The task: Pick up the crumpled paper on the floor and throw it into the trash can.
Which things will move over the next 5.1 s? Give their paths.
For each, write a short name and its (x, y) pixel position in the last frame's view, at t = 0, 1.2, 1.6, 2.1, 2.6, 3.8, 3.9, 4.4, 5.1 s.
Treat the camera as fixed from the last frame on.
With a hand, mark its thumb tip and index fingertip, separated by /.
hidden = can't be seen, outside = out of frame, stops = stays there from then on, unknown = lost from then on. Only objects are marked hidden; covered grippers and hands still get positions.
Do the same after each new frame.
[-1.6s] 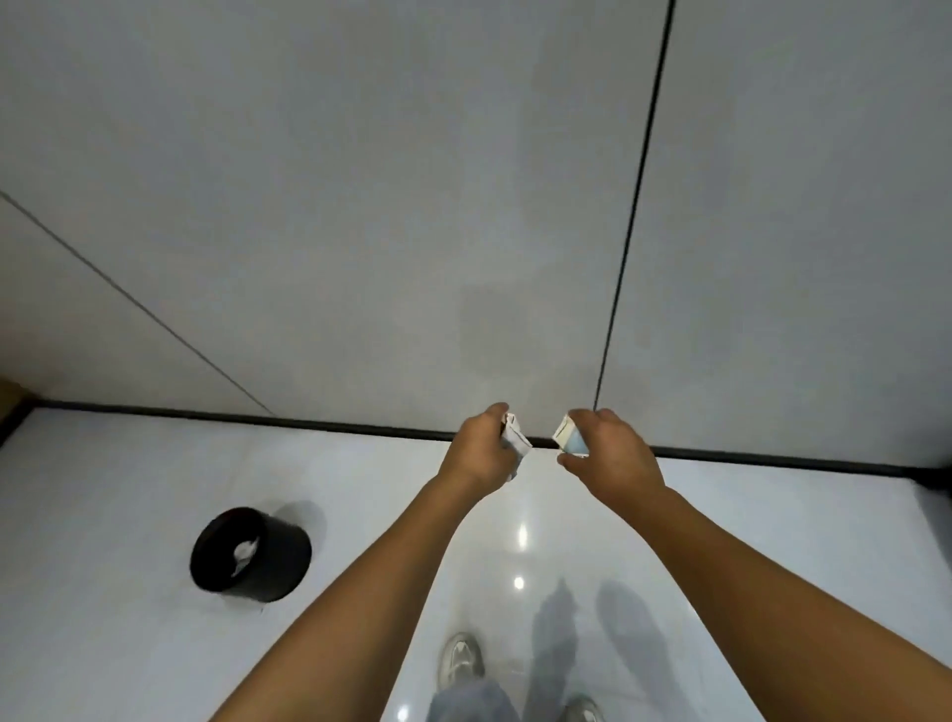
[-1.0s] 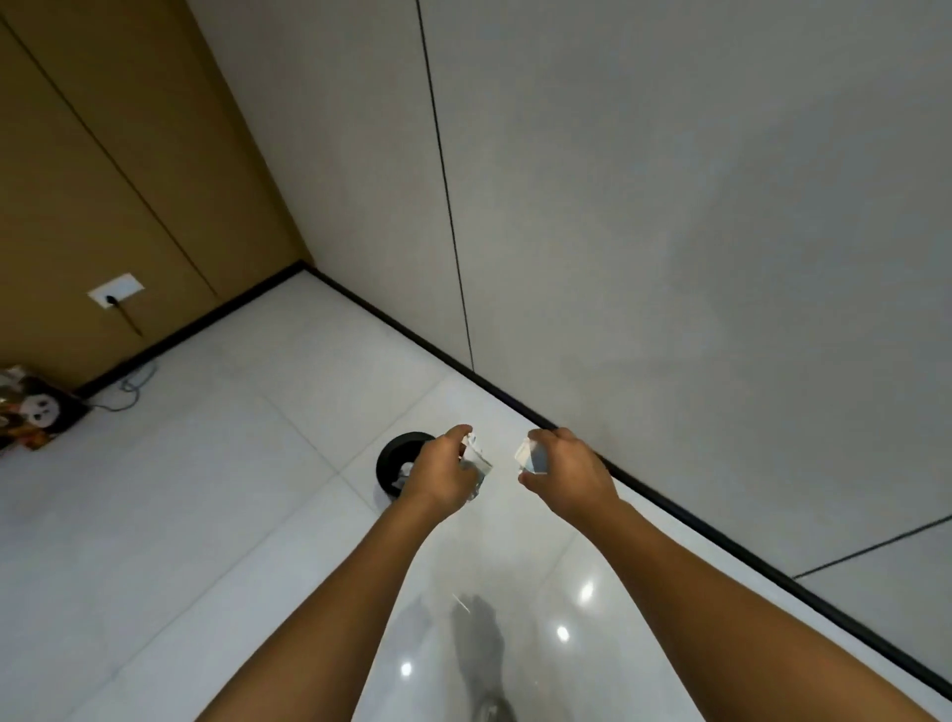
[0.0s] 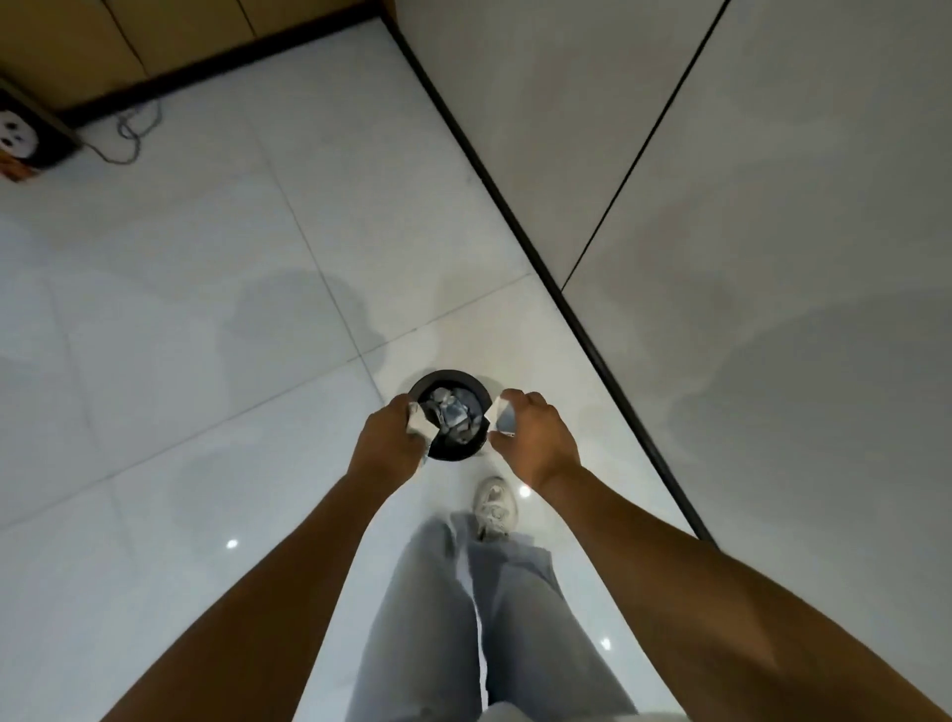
left hand: (418, 432)/(414, 409) (451, 403)/(447, 395) (488, 386)/(487, 376) (610, 509)/(615, 484) outside outside outside outside (786, 721)/(791, 719)
right hand: (493, 429)/(504, 390) (485, 416)/(492, 400) (523, 411)/(537, 388) (620, 561)/(661, 545) outside outside outside outside outside

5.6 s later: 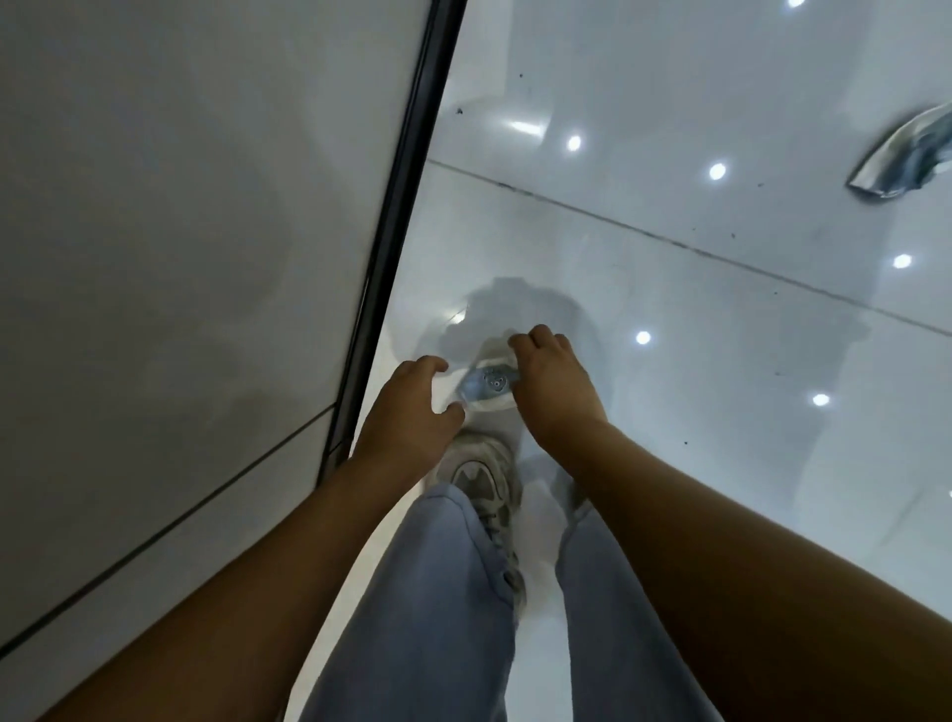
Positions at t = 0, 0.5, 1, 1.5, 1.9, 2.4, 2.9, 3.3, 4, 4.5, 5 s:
flattened light blue paper cup: (489, 383) (480, 387) (505, 428) hidden hidden hidden outside outside hidden hidden hidden
crumpled blue and white paper cup: (904, 155) (904, 155) (904, 155) (904, 155) (904, 155) (904, 155) (904, 155) (914, 134) hidden hidden hidden
left hand: (460, 397)/(446, 356) (453, 406)/(442, 368) (488, 417)/(471, 381) unknown
right hand: (520, 378)/(510, 337) (500, 408)/(489, 345) (527, 461)/(518, 379) unknown

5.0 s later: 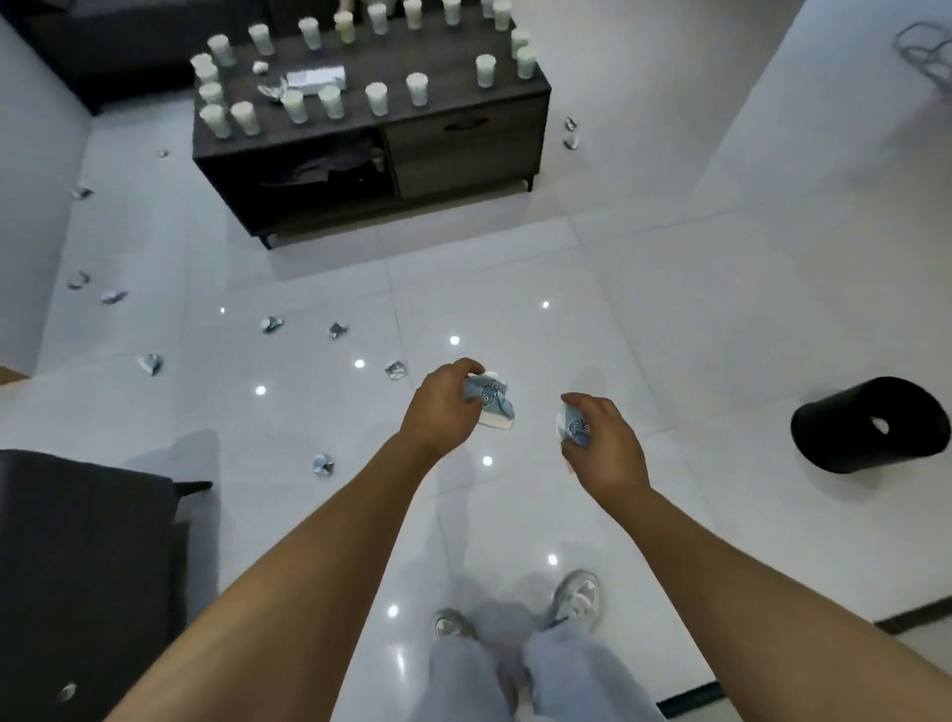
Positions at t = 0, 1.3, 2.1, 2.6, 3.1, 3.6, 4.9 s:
flattened light blue paper cup: (489, 399) outside outside (943, 377) hidden hidden hidden
crumpled blue and white paper cup: (573, 426) outside outside outside (950, 412) hidden hidden
left hand: (472, 395)/(482, 372) outside outside (938, 367)/(935, 364) (916, 393)/(900, 389) (917, 339)/(903, 339) (640, 417)/(623, 420)
right hand: (572, 439)/(566, 395) outside outside outside (948, 410)/outside outside (669, 387)/(648, 369)

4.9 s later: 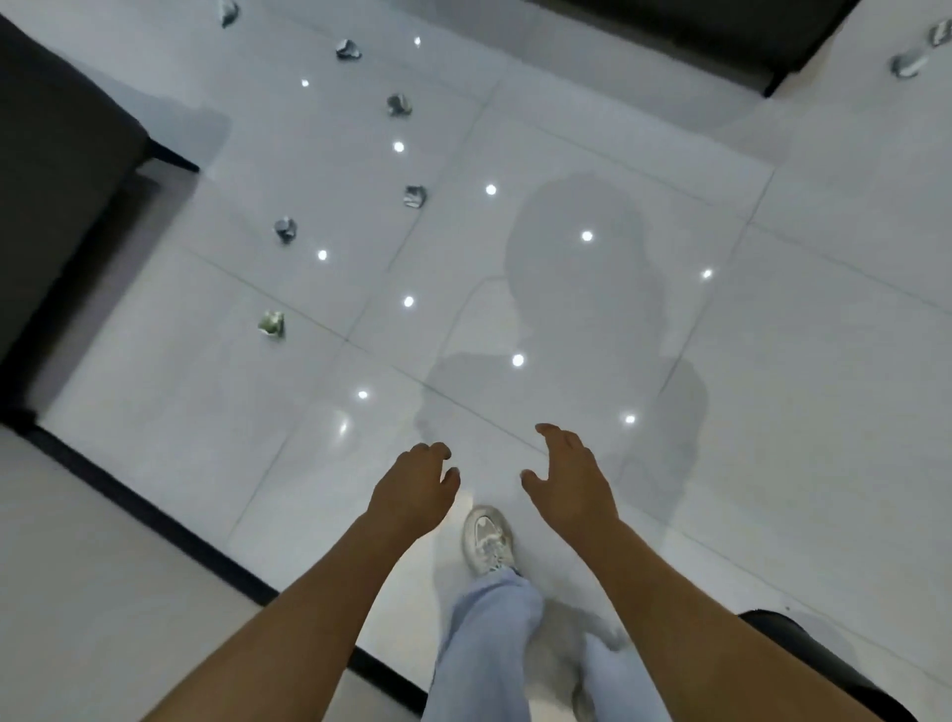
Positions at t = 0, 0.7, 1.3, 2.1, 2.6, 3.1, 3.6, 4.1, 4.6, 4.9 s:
crumpled green and white paper cup: (271, 323) (271, 323) (271, 323) (271, 323) (243, 316) (225, 274) (242, 262) (183, 212) (16, 68) outside
crumpled blue and white paper cup: (284, 229) (284, 229) (284, 229) (284, 229) (284, 229) (284, 229) (281, 230) (221, 205) (53, 72) outside
left hand: (453, 460)/(446, 444) (172, 335)/(177, 338) (80, 298)/(92, 300) (223, 327)/(227, 326) (237, 307)/(239, 306) (222, 276)/(220, 270) (238, 264)/(237, 257) (176, 213)/(181, 204) outside/(15, 45) outside
right hand: (524, 465)/(538, 421) (246, 294)/(250, 259) (137, 273)/(153, 249) (274, 324)/(250, 313) (252, 323)/(243, 306) (252, 278)/(246, 247) (274, 235)/(281, 219) (216, 208)/(222, 193) (40, 73)/(61, 43) outside

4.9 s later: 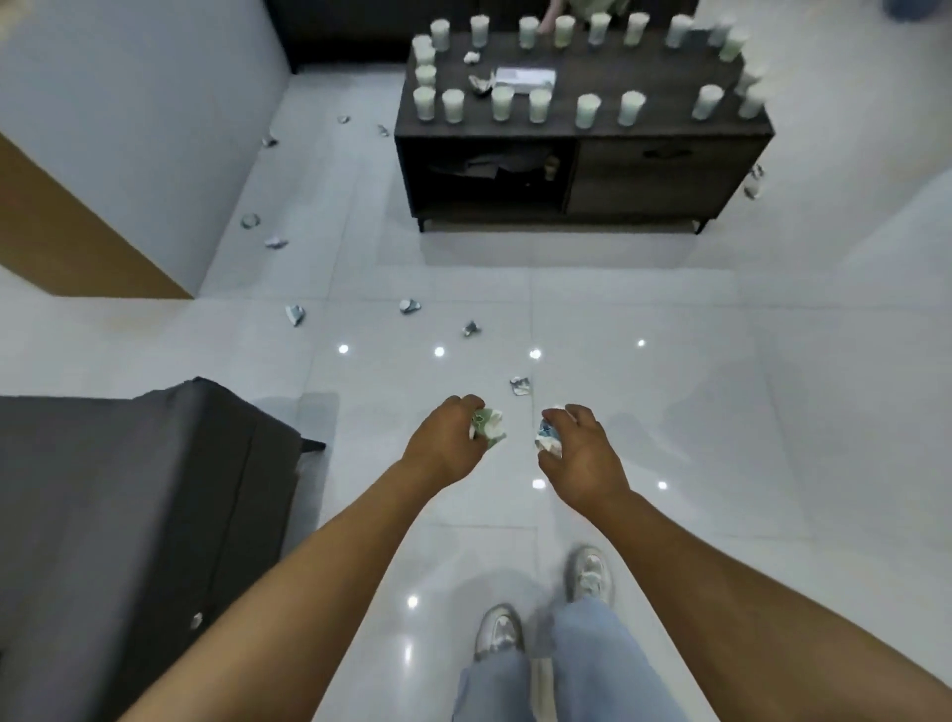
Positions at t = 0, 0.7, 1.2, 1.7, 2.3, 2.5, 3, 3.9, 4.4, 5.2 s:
crumpled green and white paper cup: (486, 426) outside outside outside outside outside outside hidden hidden hidden
crumpled blue and white paper cup: (549, 435) outside outside outside outside outside outside hidden hidden hidden
left hand: (483, 432)/(481, 404) outside outside outside outside outside outside outside outside (853, 484)/(818, 483)
right hand: (545, 447)/(546, 411) outside outside outside outside outside outside outside outside (895, 449)/(857, 429)

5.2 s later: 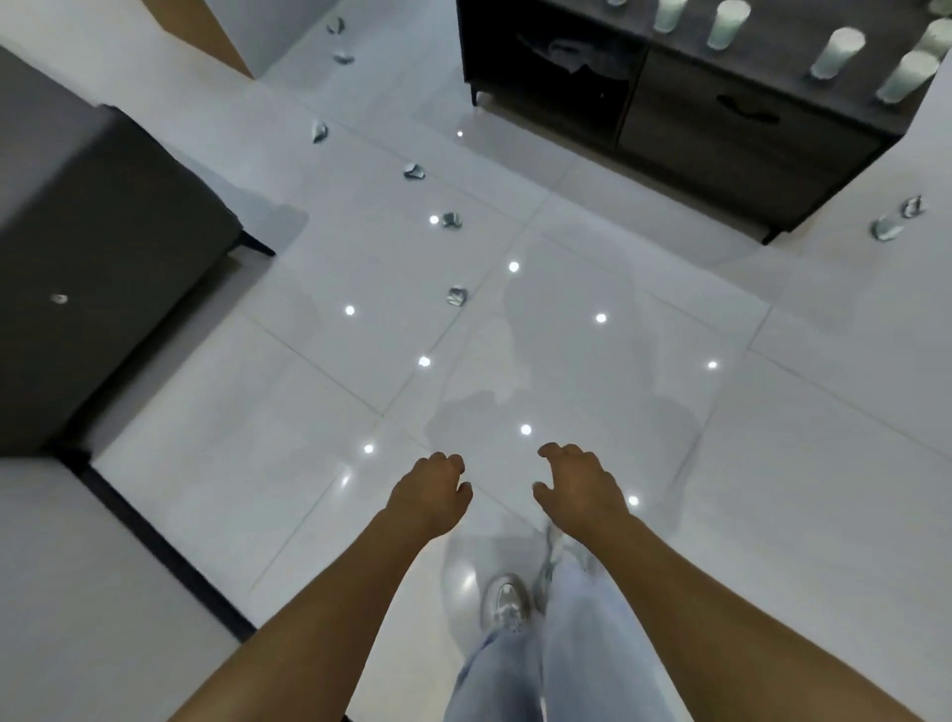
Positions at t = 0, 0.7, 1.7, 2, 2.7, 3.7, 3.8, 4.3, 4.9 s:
crushed teal and white paper cup: (457, 296) (457, 296) (457, 296) (457, 296) (448, 293) (380, 163) (377, 157) (394, 156) (413, 213)
left hand: (467, 477)/(458, 463) (398, 248)/(395, 253) (362, 205)/(362, 212) (390, 249)/(390, 251) (425, 287)/(426, 287) (373, 159)/(380, 158) (368, 152)/(377, 152) (388, 155)/(394, 154) (408, 212)/(414, 209)
right hand: (539, 477)/(541, 445) (457, 241)/(458, 232) (418, 216)/(423, 212) (442, 261)/(445, 251) (447, 299)/(448, 283) (404, 175)/(419, 152) (414, 168)/(428, 149) (435, 175)/(448, 166) (443, 223)/(452, 219)

